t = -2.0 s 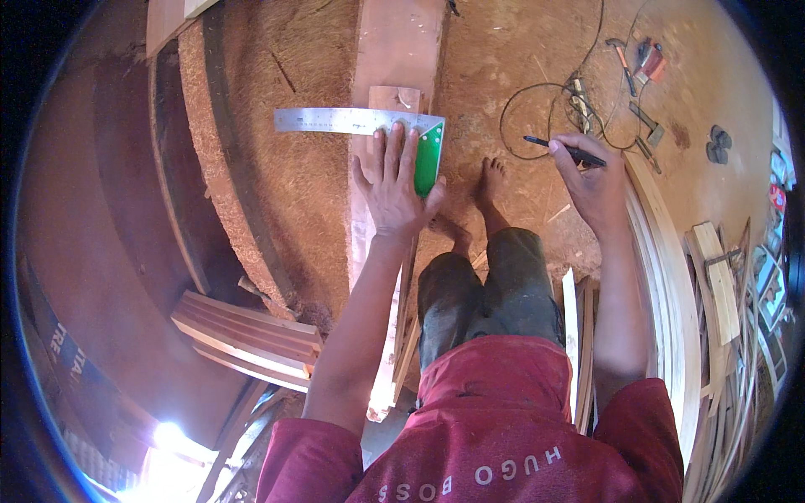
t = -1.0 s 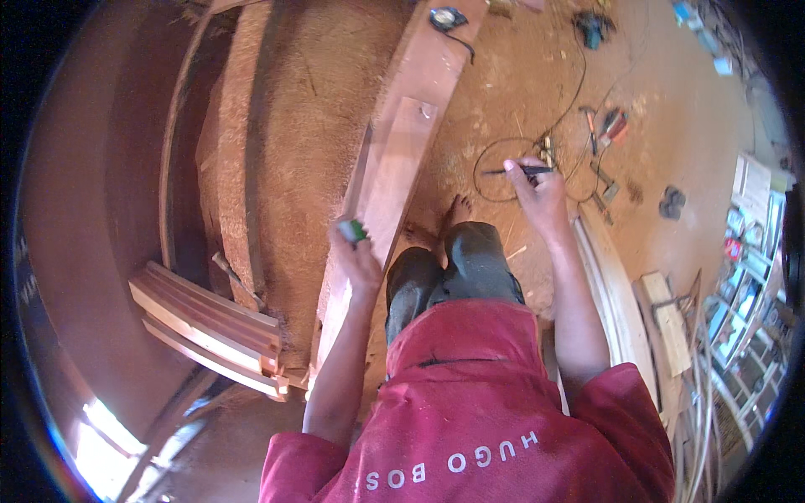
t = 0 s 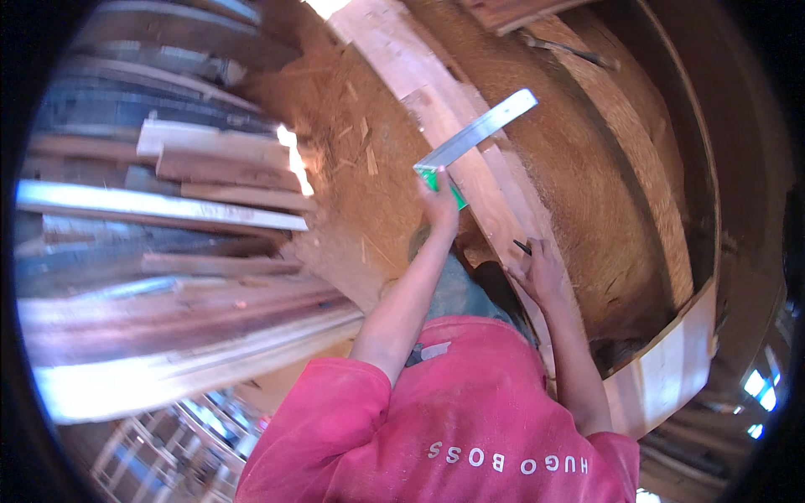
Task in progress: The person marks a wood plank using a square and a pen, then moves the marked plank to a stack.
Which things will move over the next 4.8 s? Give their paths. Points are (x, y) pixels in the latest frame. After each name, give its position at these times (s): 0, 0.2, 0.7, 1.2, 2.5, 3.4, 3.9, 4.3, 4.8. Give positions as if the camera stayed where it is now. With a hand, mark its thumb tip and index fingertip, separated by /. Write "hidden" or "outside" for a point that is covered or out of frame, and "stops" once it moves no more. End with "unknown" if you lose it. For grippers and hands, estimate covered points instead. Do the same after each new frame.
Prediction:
steel try square with green handle: (458, 145) (476, 142) (465, 135) (458, 126) (459, 127) (458, 128) (459, 128) (445, 135) (458, 125)
black pen: (523, 248) (537, 252) (539, 250) (545, 237) (545, 152) (464, 97) (470, 92) (430, 105) (526, 64)
left hand: (441, 169)/(436, 173) (470, 163)/(454, 166) (460, 153)/(445, 157) (456, 144)/(439, 143) stops
right hand: (514, 270)/(533, 242) (524, 273)/(542, 246) (525, 274)/(545, 248) (535, 256)/(547, 237) (536, 147)/(533, 149) (457, 89)/(460, 98) (461, 86)/(469, 91) (426, 106)/(432, 102) (511, 60)/(519, 68)

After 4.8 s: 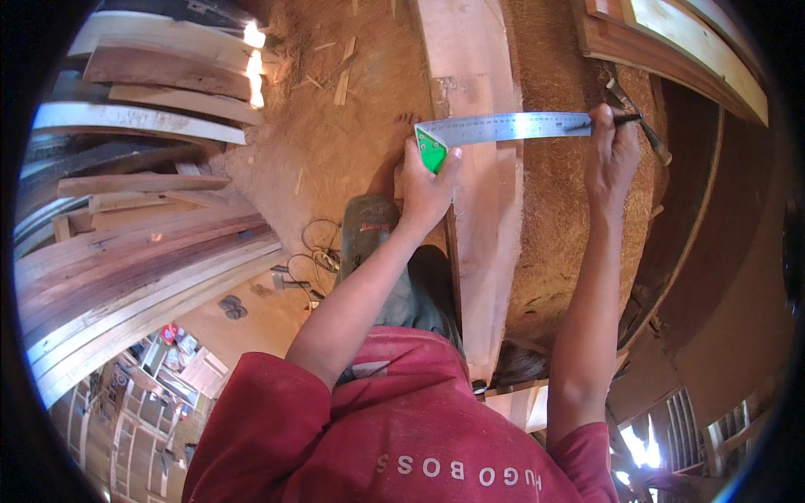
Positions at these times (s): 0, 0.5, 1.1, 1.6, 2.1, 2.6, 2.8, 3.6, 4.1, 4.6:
steel try square with green handle: (475, 128) (570, 336) (448, 414) (420, 388) (476, 351) (467, 344) (463, 347) (474, 346) stops
black pen: (605, 122) (536, 355) (438, 417) (411, 394) (463, 356) (456, 385) (456, 383) (469, 374) (460, 374) (462, 373)
short reddish wood plank with a knot: (478, 216) (479, 218) (499, 257) (488, 267) (473, 294) stops
left hand: (458, 151)/(436, 142) (509, 328)/(536, 296) (482, 286)/(511, 276) (473, 265)/(515, 271) (471, 342)/(487, 337) (470, 334)/(493, 326) (464, 337)/(487, 331) (479, 334)/(501, 326) (479, 339)/(503, 331) (479, 338)/(504, 333)
right hand: (595, 108)/(591, 115) (550, 338)/(555, 319) (446, 407)/(451, 405) (428, 388)/(422, 381) (479, 350)/(471, 339) (463, 396)/(463, 375) (457, 397)/(460, 373) (470, 378)/(473, 368) (464, 363)/(468, 366) (465, 363)/(470, 366)

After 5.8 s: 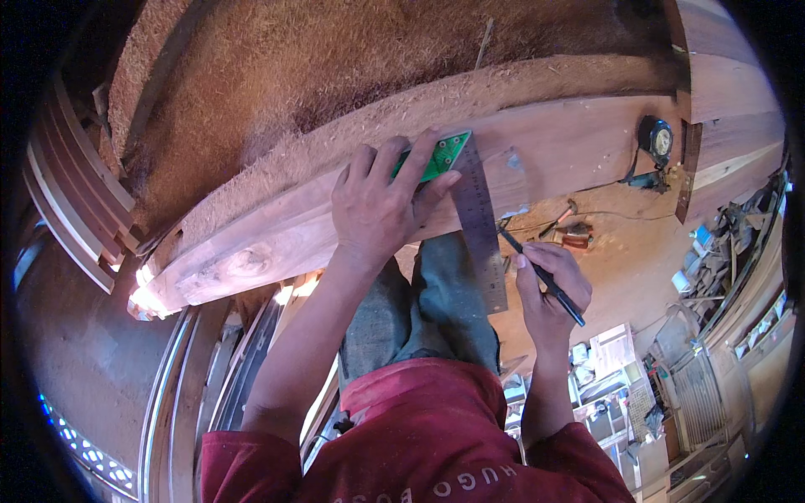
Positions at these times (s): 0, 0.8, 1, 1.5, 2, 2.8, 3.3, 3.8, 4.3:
steel try square with green handle: (473, 192) (488, 192) (500, 190) (502, 191) (504, 191) (503, 192) (502, 194) (504, 194) (231, 277)
black pen: (542, 275) (616, 229) (608, 237) (590, 238) (579, 239) (558, 243) (557, 276) (619, 131) (455, 295)
left hand: (451, 180)/(433, 132) (465, 178)/(447, 131) (479, 178)/(464, 130) (483, 180)/(465, 129) (485, 181)/(467, 125) (482, 176)/(465, 128) (480, 174)/(463, 131) (481, 174)/(466, 129) (262, 305)/(259, 276)
right hand: (521, 253)/(530, 246) (599, 210)/(604, 198) (594, 217)/(599, 207) (574, 219)/(580, 209) (559, 221)/(567, 210) (537, 222)/(548, 213) (542, 258)/(550, 251) (568, 114)/(565, 111) (416, 311)/(415, 269)

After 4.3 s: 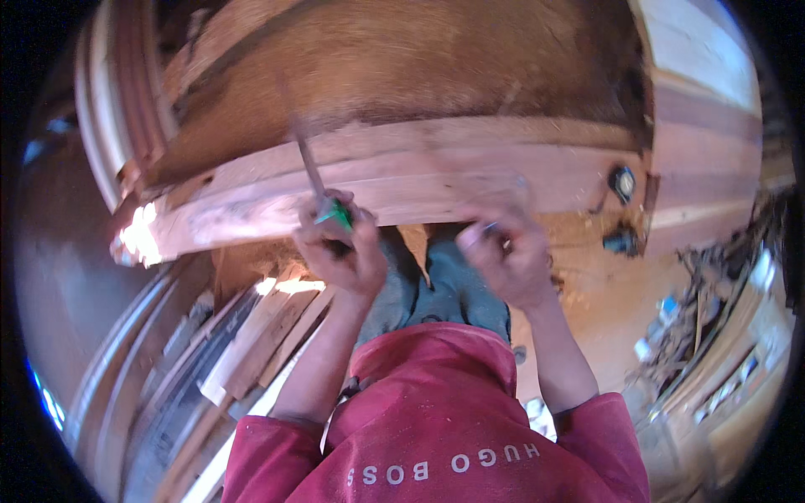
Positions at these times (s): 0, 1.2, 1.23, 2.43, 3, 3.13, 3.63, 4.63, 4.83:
steel try square with green handle: (320, 189) (221, 222) (221, 222) (221, 226) (221, 226) (221, 226) (223, 227) (236, 233) (240, 239)
black pen: (491, 231) (246, 163) (244, 163) (231, 175) (236, 174) (235, 174) (208, 155) (182, 204) (194, 229)
left hand: (347, 212)/(335, 201) (258, 181)/(219, 183) (257, 183)/(219, 184) (245, 177)/(221, 188) (245, 176)/(220, 188) (246, 176)/(220, 188) (243, 177)/(220, 186) (249, 176)/(229, 184) (254, 176)/(232, 183)
right hand: (464, 238)/(467, 213) (246, 182)/(252, 181) (245, 185)/(251, 183) (230, 194)/(241, 191) (234, 195)/(244, 188) (233, 194)/(243, 188) (210, 178)/(217, 175) (186, 219)/(188, 211) (195, 234)/(196, 226)

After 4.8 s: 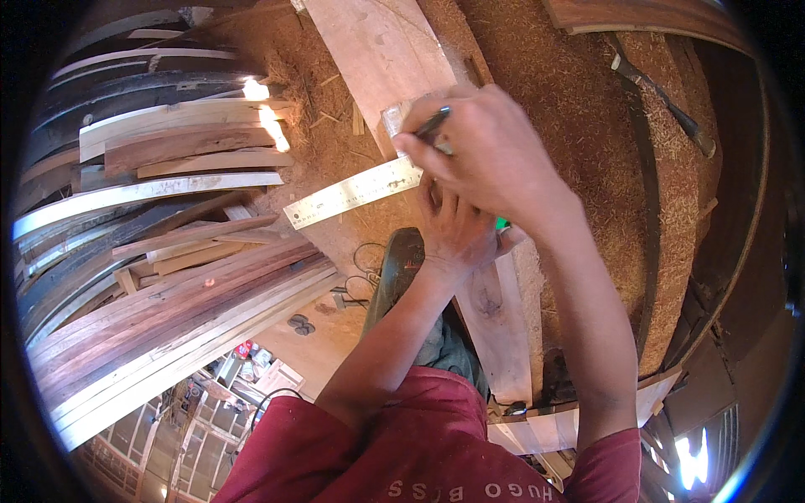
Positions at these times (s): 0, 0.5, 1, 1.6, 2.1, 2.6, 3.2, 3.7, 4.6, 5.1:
steel try square with green handle: (396, 175) (418, 166) (415, 142) (411, 137) (412, 137) (413, 134) (394, 145) (405, 141) (450, 137) (442, 312)
black pen: (425, 128) (578, 107) (515, 175) (514, 171) (512, 171) (511, 168) (495, 88) (495, 77) (528, 151) (512, 365)
left hand: (513, 221)/(497, 172) (509, 222)/(505, 164) (488, 196)/(498, 145) (488, 187)/(493, 136) (492, 188)/(493, 134) (496, 185)/(494, 134) (510, 193)/(490, 135) (513, 194)/(494, 140) (434, 157)/(406, 110) (395, 329)/(399, 301)
right hand: (418, 140)/(431, 133) (553, 119)/(552, 119) (486, 187)/(487, 188) (484, 181)/(489, 192) (486, 181)/(490, 192) (484, 180)/(492, 193) (462, 83)/(467, 86) (458, 83)/(476, 83) (501, 162)/(500, 158) (507, 351)/(494, 344)

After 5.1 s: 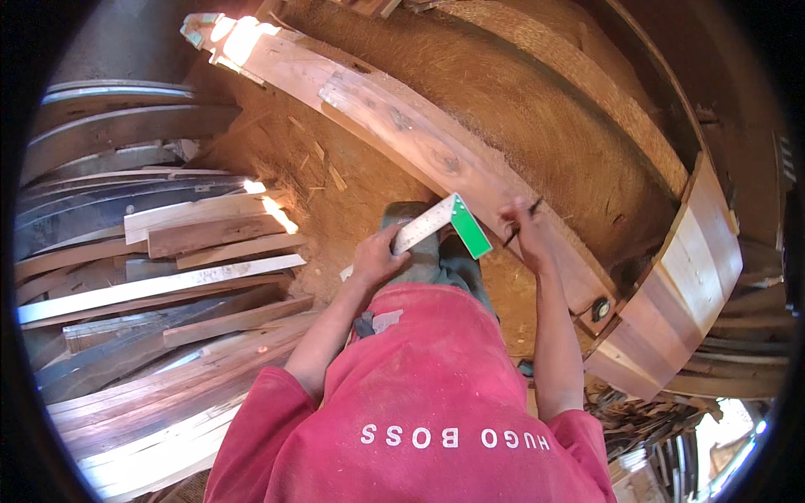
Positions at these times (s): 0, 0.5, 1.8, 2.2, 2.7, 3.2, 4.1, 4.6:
steel try square with green handle: (436, 218) (309, 257) (507, 343) (454, 315) (443, 301) (429, 308) (508, 318) (516, 191)
black pen: (523, 221) (499, 191) hidden hidden hidden hidden hidden (440, 359)
short reddish wood plank with a knot: (434, 153) (434, 153) (458, 169) (428, 132) outside outside stops
left hand: (408, 254)/(399, 228) (313, 294)/(300, 287) (447, 198)/(481, 169) (406, 154)/(423, 107) outside (325, 1)/outside (454, 67)/(480, 25) (467, 191)/(472, 178)
right hand: (503, 206)/(495, 216) (481, 191)/(481, 186) (499, 378)/(497, 372) (484, 331)/(482, 329) (467, 306)/(464, 306) (421, 340)/(422, 339) (493, 344)/(485, 340) (438, 352)/(430, 350)

